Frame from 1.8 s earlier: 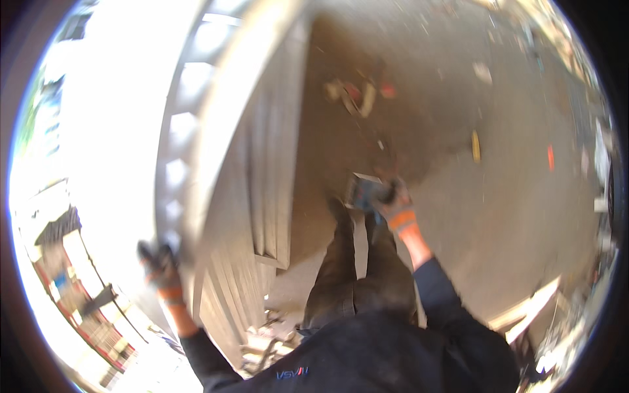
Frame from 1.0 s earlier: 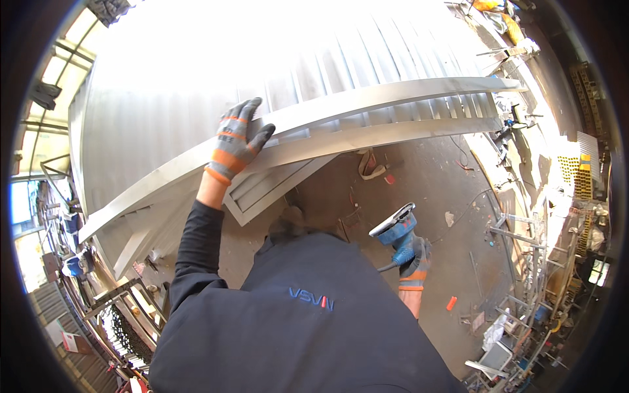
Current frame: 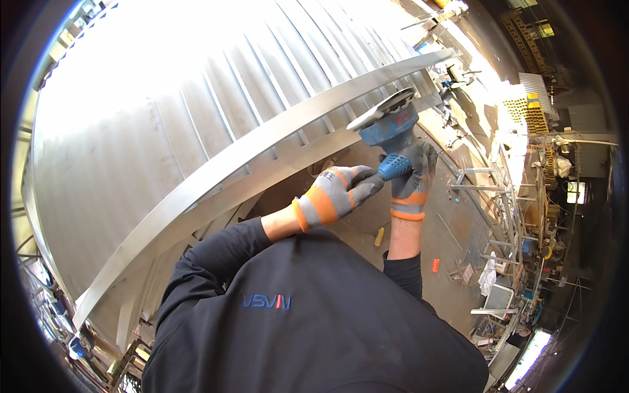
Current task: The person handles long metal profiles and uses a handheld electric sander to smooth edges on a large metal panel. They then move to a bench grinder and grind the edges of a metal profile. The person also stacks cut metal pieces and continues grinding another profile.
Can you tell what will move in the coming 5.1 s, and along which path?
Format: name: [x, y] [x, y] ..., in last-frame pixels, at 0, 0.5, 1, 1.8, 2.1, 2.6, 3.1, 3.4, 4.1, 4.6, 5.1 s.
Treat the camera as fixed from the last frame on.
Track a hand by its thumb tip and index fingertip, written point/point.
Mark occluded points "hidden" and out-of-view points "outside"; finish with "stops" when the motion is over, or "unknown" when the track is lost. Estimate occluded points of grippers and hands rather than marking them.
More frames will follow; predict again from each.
blue electric sander: [390, 128] [380, 128] [290, 137] [251, 132] [256, 121] [246, 133] [284, 100] [240, 122] [260, 113] [237, 101] [219, 105]
long curved silver metal tube: [246, 149] [246, 149] [208, 170] [213, 171] [215, 169] [215, 173] [208, 154] [202, 158] [204, 156] [197, 139] [189, 144]
left hand: [379, 187]/[375, 185] [351, 214]/[352, 190] [206, 193]/[183, 166] [200, 202]/[182, 170] [202, 205]/[182, 172] [206, 205]/[183, 174] [193, 180]/[176, 164] [180, 163]/[173, 167] [192, 181]/[176, 154] [171, 144]/[166, 149] [166, 141]/[161, 151]
right hand: [409, 149]/[415, 145] [411, 133]/[404, 119] [316, 144]/[293, 108] [285, 133]/[240, 109] [277, 127]/[233, 102] [277, 131]/[228, 109] [310, 104]/[275, 66] [266, 119]/[228, 100] [280, 113]/[248, 88] [257, 99]/[219, 77] [243, 95]/[200, 84]

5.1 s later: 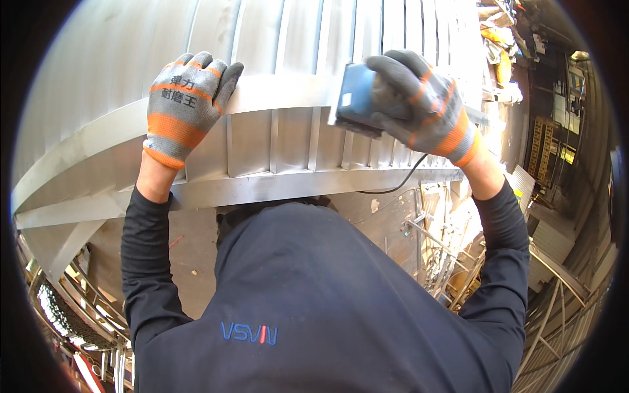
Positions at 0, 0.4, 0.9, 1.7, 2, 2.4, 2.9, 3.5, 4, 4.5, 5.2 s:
blue electric sander: [362, 98] [374, 99] [463, 166] [345, 257] [429, 236] [473, 158] [474, 118] [456, 112] [476, 116] [466, 88] [470, 89]
long curved silver metal tube: [260, 92] [264, 91] [268, 90] [366, 85] [373, 83] [381, 91] [370, 95] [372, 96] [378, 85] [382, 71] [380, 72]
left hand: [234, 70]/[216, 77] [236, 68]/[215, 79] [234, 73]/[221, 77] [348, 97]/[343, 68] [344, 98]/[328, 73] [346, 105]/[335, 75] [335, 108]/[336, 75] [333, 109]/[339, 74] [348, 95]/[345, 59] [359, 59]/[340, 54] [361, 58]/[346, 55]
right hand: [388, 106]/[372, 61] [386, 104]/[371, 58] [464, 176]/[494, 157] [349, 258]/[366, 253] [420, 246]/[448, 240] [470, 170]/[494, 153] [472, 128]/[486, 105] [469, 130]/[475, 105] [479, 129]/[491, 104] [472, 100]/[480, 72] [473, 96]/[481, 71]

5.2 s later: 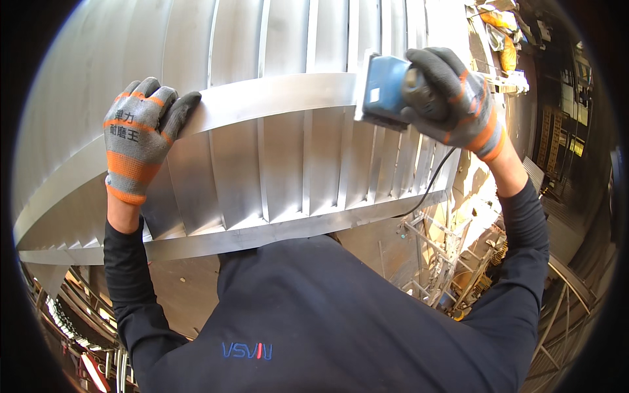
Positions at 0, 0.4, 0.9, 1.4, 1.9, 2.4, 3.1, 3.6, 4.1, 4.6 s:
blue electric sander: [389, 90] [372, 90] [326, 93] [471, 105] [421, 66] [406, 48] [352, 50] [401, 53] [361, 62] [400, 68]
long curved silver metal tube: [231, 102] [228, 104] [229, 100] [263, 90] [261, 60] [246, 66] [236, 68] [241, 68] [247, 64] [244, 63]
left hand: [189, 98]/[168, 104] [182, 96]/[170, 102] [172, 99]/[170, 97] [234, 116]/[221, 72] [225, 50]/[203, 57] [223, 49]/[201, 59] [220, 47]/[200, 59] [217, 45]/[197, 58] [209, 44]/[195, 53] [214, 48]/[197, 58]
right hand: [406, 102]/[400, 50] [390, 107]/[382, 60] [349, 108]/[349, 67] [477, 107]/[499, 77] [424, 79]/[438, 26] [419, 60]/[413, 1] [379, 67]/[355, 17] [414, 70]/[412, 15] [372, 76]/[354, 11] [415, 77]/[417, 23]

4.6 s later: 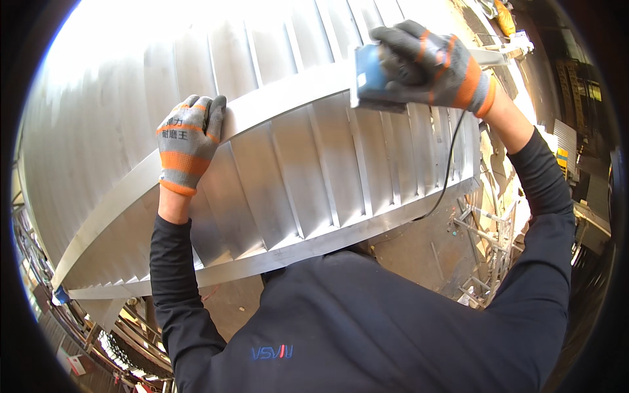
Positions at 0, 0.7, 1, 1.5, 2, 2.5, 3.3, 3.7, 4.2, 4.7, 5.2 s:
blue electric sander: [378, 77] [502, 165] [505, 189] [468, 194] [483, 161] [424, 197] [521, 176] [509, 227] [448, 202] [446, 251] [389, 289]
long curved silver metal tube: [251, 109] [366, 75] [385, 174] [373, 195] [365, 199] [352, 206] [356, 197] [317, 232] [180, 268] [191, 261] [251, 247]
left hand: [222, 103]/[212, 113] [366, 92]/[359, 63] [364, 196]/[369, 160] [353, 217]/[357, 180] [350, 219]/[351, 187] [305, 209]/[315, 195] [291, 241]/[288, 210] [295, 256]/[289, 227] [259, 266]/[231, 234] [253, 267]/[232, 238] [241, 260]/[220, 237]
right hand: [397, 79]/[376, 30] [506, 181]/[537, 156] [510, 204]/[537, 180] [472, 205]/[496, 178] [488, 160]/[509, 142] [426, 208]/[458, 174] [532, 178]/[543, 179] [517, 239]/[536, 234] [475, 225]/[500, 203] [460, 272]/[488, 253] [396, 292]/[413, 277]

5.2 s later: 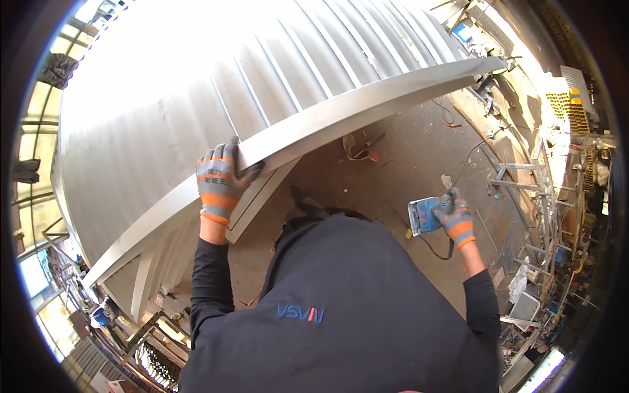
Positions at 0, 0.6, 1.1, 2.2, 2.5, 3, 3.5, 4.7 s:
blue electric sander: [429, 214] [433, 210] [404, 224] [345, 180] [338, 174] [341, 182] [341, 182] hidden
long curved silver metal tube: [263, 147] [315, 113] [312, 106] [225, 57] [216, 189] [214, 84] [386, 69] [442, 367]
left hand: [256, 164]/[234, 138] [289, 137]/[281, 107] [294, 134]/[283, 105] [227, 142]/[205, 119] [223, 144]/[201, 121] [221, 140]/[202, 113] [290, 140]/[265, 109] [442, 373]/[437, 360]
right hand: [435, 211]/[449, 191] [432, 216]/[449, 200] [410, 222]/[420, 207] [343, 181]/[350, 173] [336, 177]/[337, 170] [328, 204]/[330, 198] [368, 265]/[373, 264] [402, 372]/[400, 372]

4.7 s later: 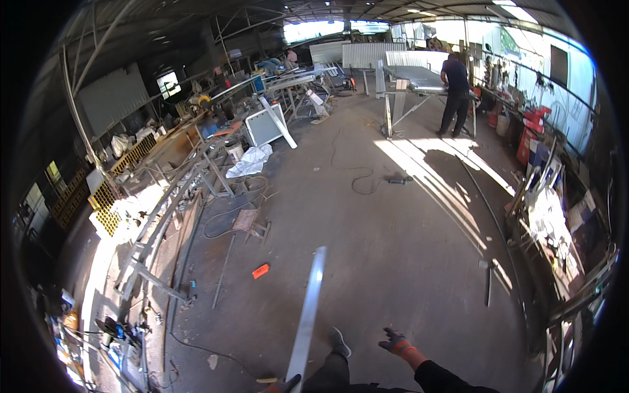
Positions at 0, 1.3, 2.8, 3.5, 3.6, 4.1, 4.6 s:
long curved silver metal tube: [300, 354] [287, 110] [314, 71] [323, 68] [323, 67] [327, 64] [319, 66]
left hand: [299, 361]/[298, 369] [297, 112]/[305, 113] [315, 71]/[315, 71] [324, 68]/[324, 69] [326, 67]/[325, 68] [327, 66]/[326, 68] [318, 69]/[317, 71]
right hand: [377, 344]/[385, 330] [340, 125]/[342, 122] [342, 74]/[343, 72] [347, 67]/[348, 65] stops

